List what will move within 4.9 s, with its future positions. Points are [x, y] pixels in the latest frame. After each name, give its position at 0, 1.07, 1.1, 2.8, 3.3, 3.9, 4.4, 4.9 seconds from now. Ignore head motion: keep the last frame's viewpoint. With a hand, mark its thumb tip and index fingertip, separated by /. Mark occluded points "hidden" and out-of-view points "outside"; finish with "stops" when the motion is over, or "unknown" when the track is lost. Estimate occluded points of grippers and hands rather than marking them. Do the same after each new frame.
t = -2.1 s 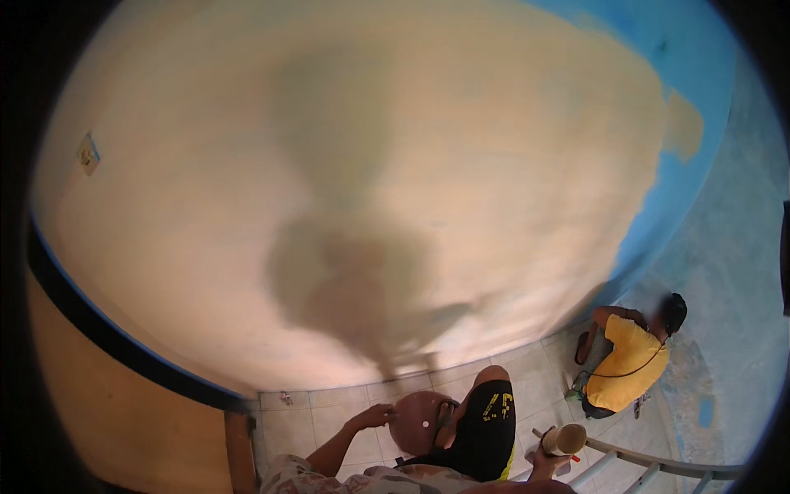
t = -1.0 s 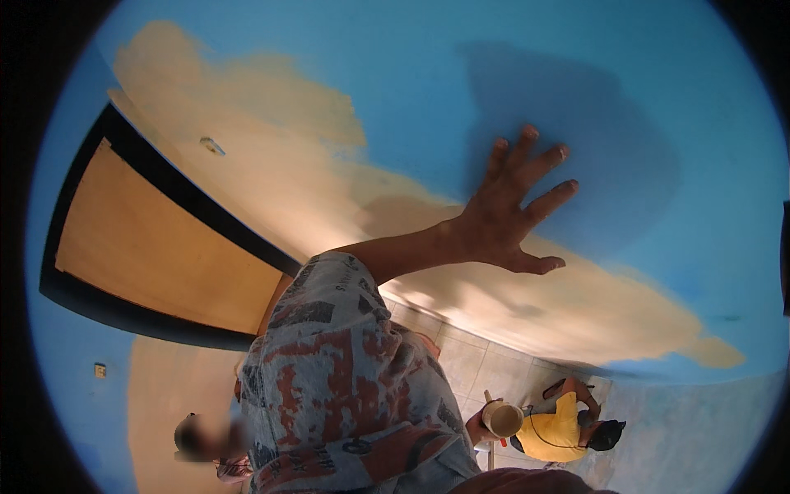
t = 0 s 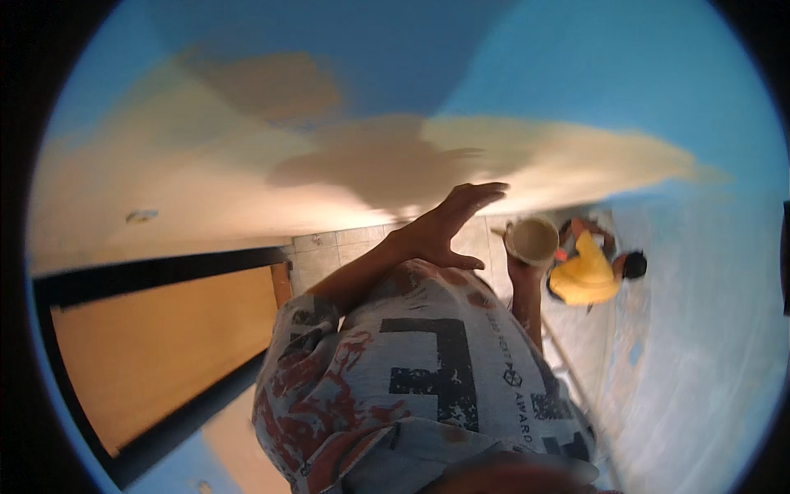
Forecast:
small cream paint cup: [532, 241] [442, 242] [439, 241] [443, 234] [458, 241] [459, 241] [458, 244] [455, 236]
paintbrush with red-tipped handle: [549, 251] [516, 237] [521, 237] [506, 239] [505, 239] [497, 238] [513, 255] [529, 255]
left hand: [481, 265]/[503, 194] [452, 272]/[440, 210] [448, 270]/[435, 210] [460, 255]/[429, 202] [471, 263]/[447, 208] [471, 264]/[449, 210] [467, 270]/[446, 212] [465, 263]/[443, 207]
right hand: [553, 240]/[536, 223] [545, 230]/[513, 225] [557, 233]/[524, 226] [521, 251]/[500, 227] [467, 249]/[480, 238] [458, 248]/[471, 233] [472, 259]/[489, 242] [511, 254]/[525, 230]

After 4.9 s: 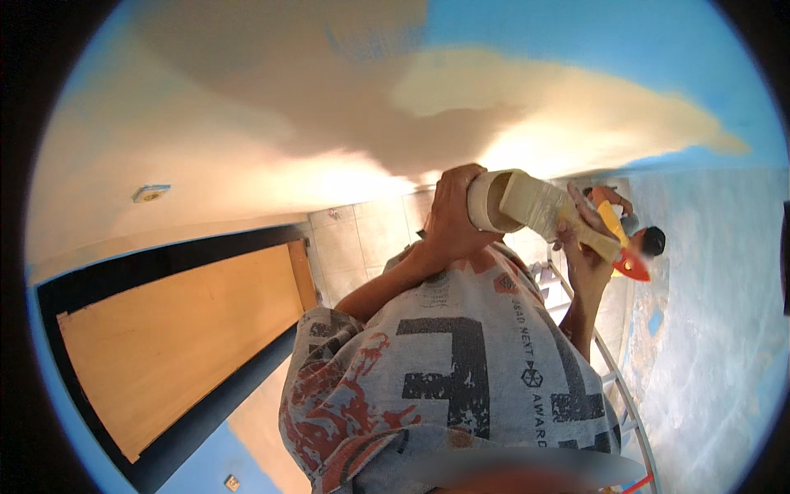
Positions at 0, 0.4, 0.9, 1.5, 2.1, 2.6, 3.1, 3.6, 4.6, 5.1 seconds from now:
small cream paint cup: [494, 201] [479, 189] [461, 185] [456, 176] [469, 190] [466, 195] [470, 193] [461, 203] [465, 202] [454, 191]
paintbrush with red-tipped handle: [574, 222] [555, 205] [540, 192] [548, 126] [657, 142] [505, 116] [682, 155] [478, 119] [478, 104] [659, 114]
left hand: [504, 229]/[481, 170] [496, 214]/[466, 162] [481, 205]/[445, 161] [472, 197]/[428, 159] [481, 214]/[446, 170] [479, 219]/[447, 177] [479, 217]/[449, 173] [479, 227]/[445, 183] [482, 226]/[451, 179] [468, 218]/[440, 172]
right hand: [556, 222]/[569, 197] [536, 211]/[555, 177] [518, 195]/[524, 189] [528, 126]/[537, 107] [648, 123]/[646, 123] [485, 97]/[496, 90] [673, 136]/[671, 135] [440, 98]/[454, 95] [462, 88]/[474, 81] [644, 95]/[642, 92]

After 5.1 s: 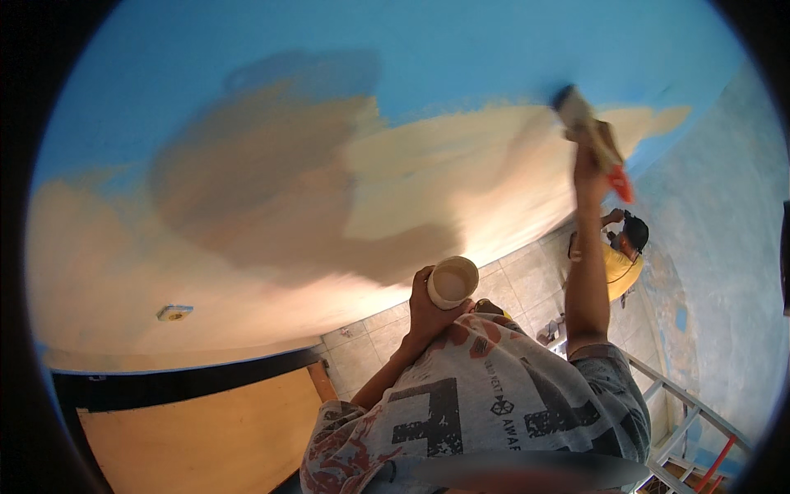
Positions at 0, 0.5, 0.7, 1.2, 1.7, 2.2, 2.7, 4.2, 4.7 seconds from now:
small cream paint cup: [452, 282] [440, 281] [437, 279] [424, 279] [415, 294] [421, 287] [422, 290] [437, 285] [442, 277]
paintbrush with red-tipped handle: [595, 140] [560, 133] [593, 134] [496, 121] [330, 222] [560, 143] [430, 185] [387, 181] [631, 145]
left hand: [470, 301]/[435, 268] [456, 300]/[423, 267] [451, 298]/[420, 266] [441, 298]/[408, 265] [440, 304]/[410, 271] [433, 306]/[400, 276] [437, 308]/[405, 277] [454, 303]/[420, 272] [454, 296]/[422, 266]
right hand: [577, 131]/[575, 128] [540, 125]/[539, 118] [577, 122]/[575, 121] [470, 117]/[467, 107] [326, 194]/[320, 177] [541, 132]/[540, 131] [409, 183]/[412, 174] [366, 176]/[371, 159] [624, 133]/[621, 134]

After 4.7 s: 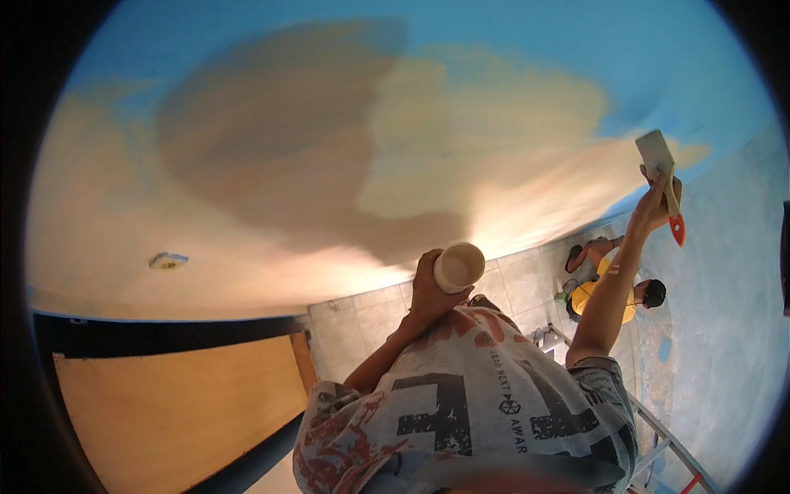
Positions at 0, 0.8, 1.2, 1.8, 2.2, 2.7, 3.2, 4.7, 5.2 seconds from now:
small cream paint cup: [459, 267] [442, 277] [422, 287] [402, 297] [390, 296] [374, 297] [371, 293] hidden hidden
paintbrush with red-tipped handle: [665, 183] [621, 196] [441, 213] [450, 219] [580, 204] [440, 206] [443, 228] [558, 180] [650, 191]
left hand: [468, 288]/[442, 252] [456, 295]/[427, 262] [442, 303]/[411, 271] [424, 311]/[391, 280] [413, 309]/[378, 283] [396, 305]/[358, 285] [396, 300]/[358, 282] unknown
right hand: [661, 170]/[658, 170] [607, 180]/[606, 179] [430, 198]/[441, 174] [447, 187]/[452, 180] [566, 190]/[563, 189] [413, 191]/[422, 177] [428, 194]/[433, 183] [549, 160]/[556, 160] [645, 178]/[641, 175]

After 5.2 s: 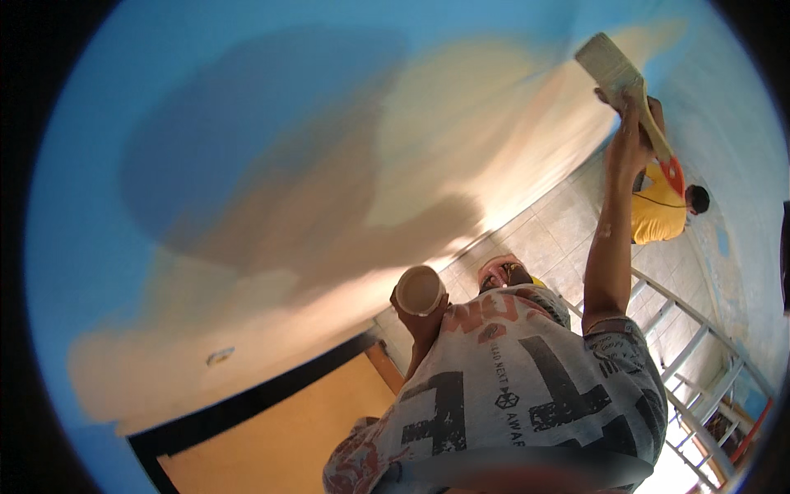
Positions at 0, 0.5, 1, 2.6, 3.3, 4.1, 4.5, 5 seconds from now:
small cream paint cup: hidden hidden [431, 285] [458, 277] [456, 281] [456, 278] [461, 273] [458, 266]
paintbrush with red-tipped handle: [639, 109] [384, 209] [640, 186] [468, 266] [452, 287] [457, 277] [507, 220] [536, 226]
right hand: [628, 95]/[621, 93] [345, 214]/[342, 189] [641, 180]/[641, 177] [470, 284]/[457, 269] [464, 297]/[450, 279] [466, 291]/[452, 274] [494, 238]/[493, 216] [520, 241]/[534, 224]

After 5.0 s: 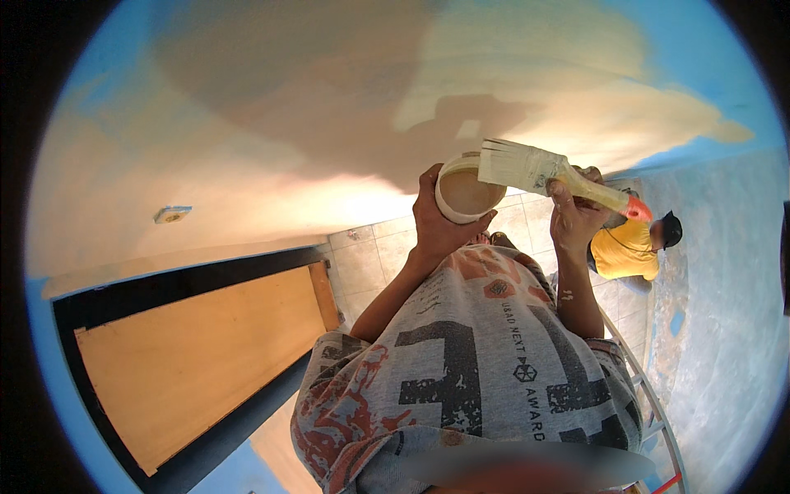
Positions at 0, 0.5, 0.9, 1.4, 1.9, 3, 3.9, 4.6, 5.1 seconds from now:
small cream paint cup: [470, 188] [477, 182] [480, 181] [487, 181] [481, 180] [448, 191] [444, 193] [464, 194] [452, 199]
paintbrush with red-tipped handle: [568, 178] [547, 221] [560, 233] [578, 178] [550, 223] outside [459, 36] [695, 80] [427, 2]
left hand: [494, 213]/[449, 164] [500, 211]/[452, 161] [504, 207]/[454, 157] [515, 205]/[467, 157] [506, 206]/[455, 158] [474, 210]/[420, 176] [465, 215]/[425, 175] [480, 219]/[441, 176] [475, 222]/[437, 182]
right hand: [549, 184]/[566, 176] [531, 214]/[533, 213] [548, 227]/[549, 229] [567, 183]/[589, 177] [545, 223]/[569, 222] [290, 1]/outside outside [684, 58]/[686, 60] outside

